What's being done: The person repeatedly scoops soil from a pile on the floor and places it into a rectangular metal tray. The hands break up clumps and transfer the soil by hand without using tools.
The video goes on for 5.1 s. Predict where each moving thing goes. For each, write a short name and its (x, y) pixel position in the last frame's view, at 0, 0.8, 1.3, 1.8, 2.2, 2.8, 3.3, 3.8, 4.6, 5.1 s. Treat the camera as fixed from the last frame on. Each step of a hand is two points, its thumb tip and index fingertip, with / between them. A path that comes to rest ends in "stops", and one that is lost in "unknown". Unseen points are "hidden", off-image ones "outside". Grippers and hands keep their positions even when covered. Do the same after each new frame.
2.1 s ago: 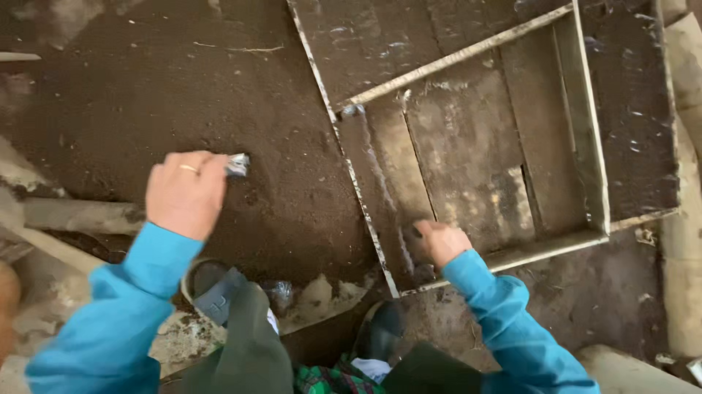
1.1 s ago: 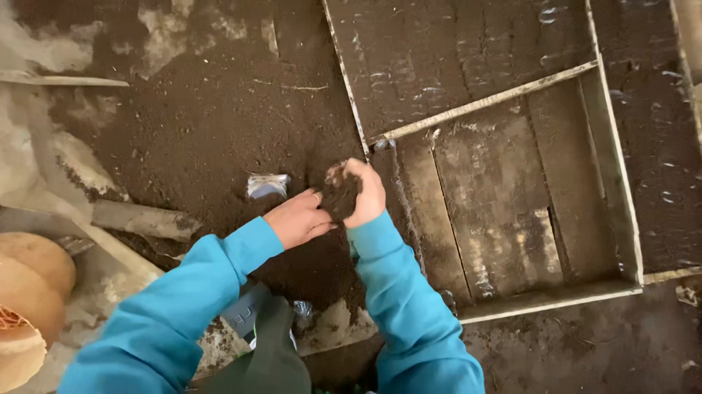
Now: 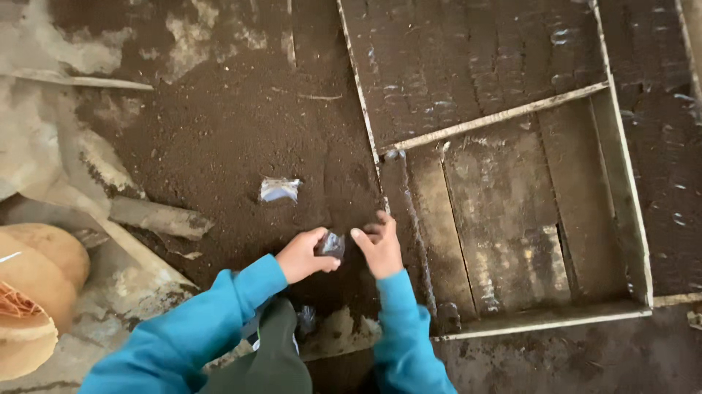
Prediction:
small clear plastic seedling bag: (331, 245) (340, 240) (443, 299) (446, 303) (450, 309) (450, 309) (450, 309) (450, 309) (450, 309) hidden
small clear plastic seedling bag: hidden hidden (288, 187) (332, 216) (334, 217) (337, 213) (333, 223) (325, 249) (343, 252) (443, 298)
small clear plastic seedling bag: hidden hidden hidden hidden hidden hidden hidden (281, 208) (281, 208) (296, 218)
left hand: (338, 267)/(332, 253) (328, 252)/(343, 205) (278, 193)/(269, 189) (319, 216)/(324, 211) (337, 229)/(328, 231) (337, 230)/(333, 227) (333, 235)/(327, 233) (336, 265)/(330, 247) (338, 259)/(346, 210) (277, 229)/(290, 213)
right hand: (355, 231)/(380, 214) (333, 261)/(348, 216) (442, 306)/(435, 292) (328, 177)/(341, 150) (347, 173)/(331, 178) (353, 173)/(328, 170) (352, 161)/(328, 179) (341, 255)/(369, 216) (343, 263)/(345, 242) (442, 308)/(437, 293)

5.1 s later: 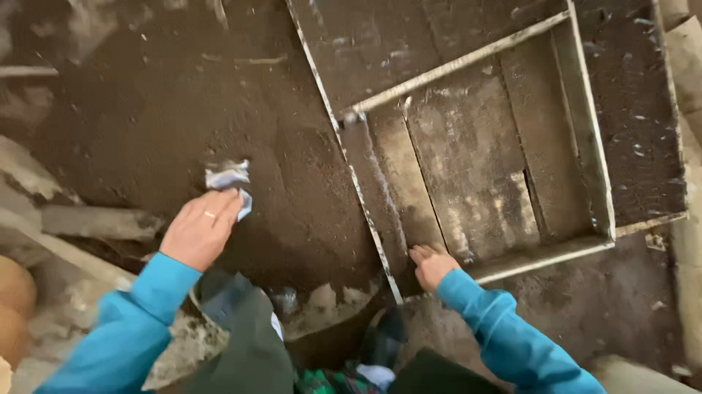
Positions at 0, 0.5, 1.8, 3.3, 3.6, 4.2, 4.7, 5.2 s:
small clear plastic seedling bag: (241, 205) (273, 238) (295, 213) (302, 200) (297, 201) (293, 230) (286, 229) (409, 224)
left hand: (228, 217)/(239, 197) (277, 225)/(269, 226) (295, 202)/(296, 203) (305, 212)/(299, 203) (301, 213)/(297, 211) (304, 244)/(300, 220) (309, 231)/(311, 223) (222, 178)/(221, 171)
right hand: (417, 266)/(412, 253) (296, 232)/(295, 233) (265, 102)/(271, 101) (305, 137)/(328, 129) (302, 134)/(309, 142) (292, 241)/(298, 236) (307, 218)/(292, 210) (422, 226)/(411, 213)

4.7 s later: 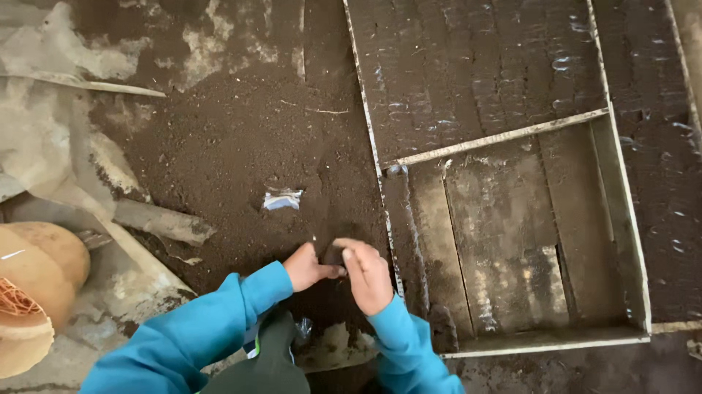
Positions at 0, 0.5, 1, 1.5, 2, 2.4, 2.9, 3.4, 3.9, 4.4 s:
small clear plastic seedling bag: (332, 257) (437, 279) hidden hidden hidden hidden hidden hidden hidden hidden
small clear plastic seedling bag: hidden (294, 197) (293, 199) (338, 227) (340, 228) (336, 232) (330, 253) (341, 256) (436, 300) hidden
small clear plastic seedling bag: hidden hidden hidden hidden hidden hidden hidden hidden (292, 200) (315, 223)
left hand: (345, 265)/(347, 259) (283, 203)/(283, 197) (279, 192)/(277, 196) (348, 242)/(337, 239) (340, 246)/(335, 242) (340, 248)/(337, 242) (340, 276)/(337, 245) (333, 268)/(344, 224) (284, 205)/(281, 201) (308, 212)/(313, 212)
right hand: (350, 252)/(338, 242) (449, 284)/(440, 269) (389, 214)/(384, 184) (357, 177)/(347, 180) (355, 172)/(346, 176) (348, 192)/(349, 194) (348, 259)/(353, 215) (338, 277)/(346, 237) (442, 307)/(432, 292) (327, 165)/(331, 160)

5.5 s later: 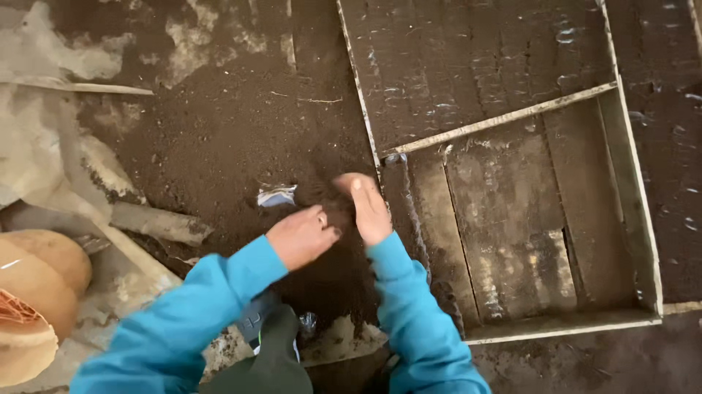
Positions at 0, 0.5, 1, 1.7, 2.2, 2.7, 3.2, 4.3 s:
small clear plastic seedling bag: (335, 224) (335, 230) (324, 260) (440, 274) hidden hidden hidden hidden
small clear plastic seedling bag: hidden hidden hidden (287, 194) (318, 217) (335, 214) (333, 216) (325, 250)
left hand: (335, 237)/(326, 237) (338, 239)/(331, 236) (335, 280)/(334, 244) (281, 196)/(275, 192) (308, 210)/(314, 208) (338, 226)/(332, 226) (333, 232)/(325, 230) (341, 267)/(332, 266)
right hand: (357, 180)/(341, 178) (342, 242)/(345, 198) (335, 247)/(327, 238) (448, 278)/(439, 268) (323, 169)/(329, 162) (346, 176)/(329, 177) (356, 168)/(352, 177) (337, 245)/(331, 235)

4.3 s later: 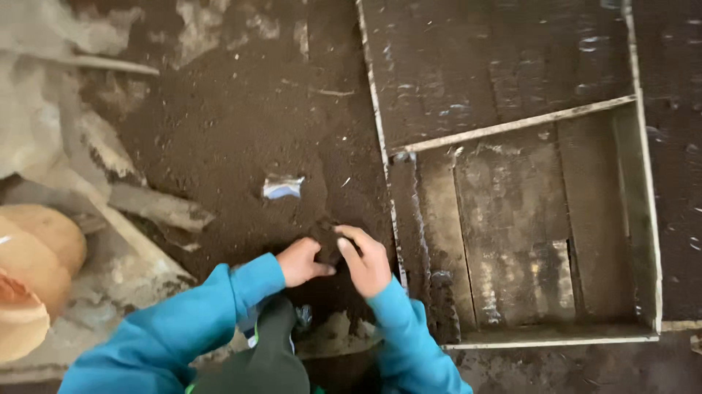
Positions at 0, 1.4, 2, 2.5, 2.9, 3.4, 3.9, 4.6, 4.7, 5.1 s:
small clear plastic seedling bag: hidden (343, 221) (347, 223) (341, 221) (333, 254) (332, 251) (440, 254) hidden hidden hidden
small clear plastic seedling bag: hidden hidden hidden hidden hidden hidden (294, 186) (350, 219) (342, 221) (343, 215)
left hand: (343, 264)/(334, 261) (349, 228)/(349, 229) (345, 239)/(341, 235) (344, 235)/(339, 230) (349, 259)/(347, 242) (337, 260)/(337, 235) (290, 192)/(283, 179) (346, 216)/(350, 220) (349, 218)/(346, 225) (346, 228)/(341, 225)
right hand: (342, 242)/(336, 230) (359, 157)/(345, 162) (339, 160)/(346, 168) (348, 184)/(353, 184) (352, 259)/(354, 215) (345, 255)/(336, 245) (447, 258)/(440, 250) (341, 145)/(340, 149) (367, 147)/(365, 149) (346, 170)/(348, 177)

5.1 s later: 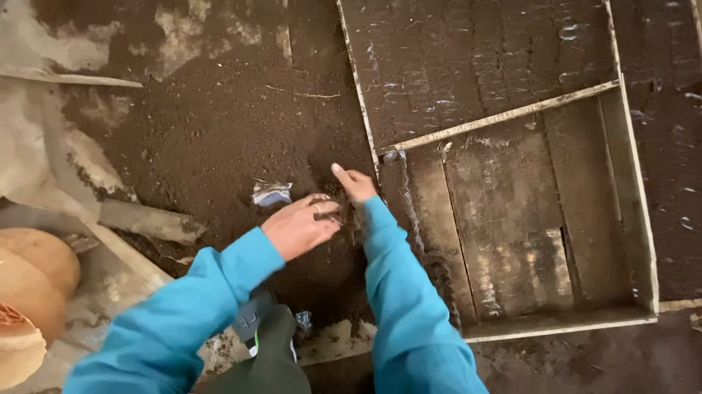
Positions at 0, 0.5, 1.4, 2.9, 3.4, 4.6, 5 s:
small clear plastic seedling bag: (332, 217) (332, 214) (318, 255) hidden hidden hidden hidden
small clear plastic seedling bag: hidden hidden hidden (330, 233) (336, 224) (324, 251) (336, 248)
left hand: (336, 229)/(332, 226) (331, 229)/(325, 227) (326, 276)/(319, 247) (332, 223)/(336, 227) (337, 233)/(332, 229) (332, 266)/(325, 263) (336, 261)/(340, 212)
right hand: (334, 171)/(337, 178) (352, 185)/(331, 184) (335, 232)/(340, 210) (336, 151)/(332, 155) (329, 178)/(336, 186) (335, 227)/(338, 217) (331, 267)/(342, 228)

